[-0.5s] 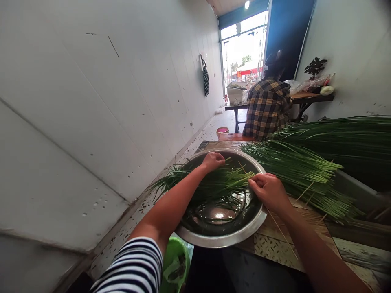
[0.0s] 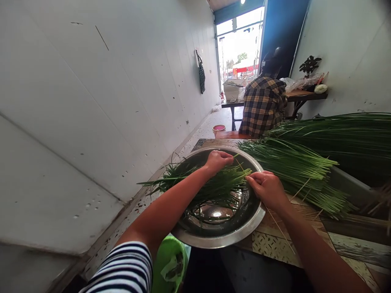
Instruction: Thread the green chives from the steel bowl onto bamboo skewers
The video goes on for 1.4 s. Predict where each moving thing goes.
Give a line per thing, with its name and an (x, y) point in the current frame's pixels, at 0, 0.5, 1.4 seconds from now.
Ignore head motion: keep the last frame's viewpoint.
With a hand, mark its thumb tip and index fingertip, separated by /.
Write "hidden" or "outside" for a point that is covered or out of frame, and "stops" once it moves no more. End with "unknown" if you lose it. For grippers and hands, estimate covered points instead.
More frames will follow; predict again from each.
single green chive stalk: (188, 174) (187, 174) (196, 176)
left hand: (234, 159)/(234, 159) (235, 160)/(234, 159) (241, 167)/(243, 166)

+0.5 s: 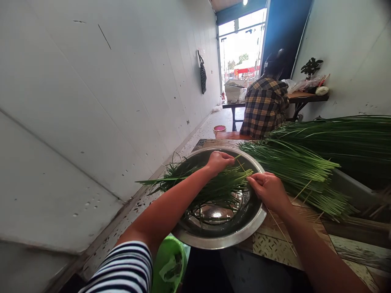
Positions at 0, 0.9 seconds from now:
single green chive stalk: (188, 174) (196, 176)
left hand: (236, 161)/(235, 160) (242, 168)/(244, 167)

